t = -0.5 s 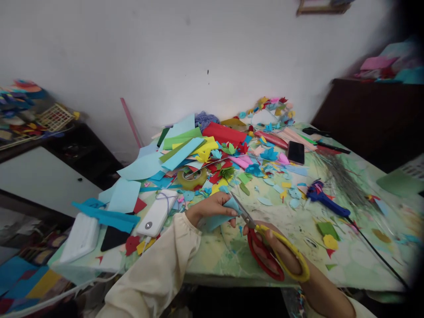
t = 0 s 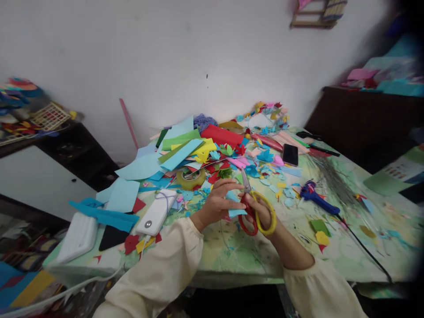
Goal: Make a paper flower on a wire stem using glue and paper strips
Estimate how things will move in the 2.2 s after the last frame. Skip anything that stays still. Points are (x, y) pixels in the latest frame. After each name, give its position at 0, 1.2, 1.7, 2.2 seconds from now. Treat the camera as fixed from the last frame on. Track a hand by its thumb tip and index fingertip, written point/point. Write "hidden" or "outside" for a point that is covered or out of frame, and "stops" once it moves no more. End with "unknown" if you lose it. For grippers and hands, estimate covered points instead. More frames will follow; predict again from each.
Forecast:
red and yellow handled scissors: (253, 203) (255, 188) stops
light blue paper strip: (235, 204) (239, 186) stops
left hand: (240, 206)/(245, 209) (238, 194)/(234, 201) (241, 197)/(241, 199) (241, 196)/(242, 200)
right hand: (247, 195)/(241, 198) (242, 192)/(247, 182) stops

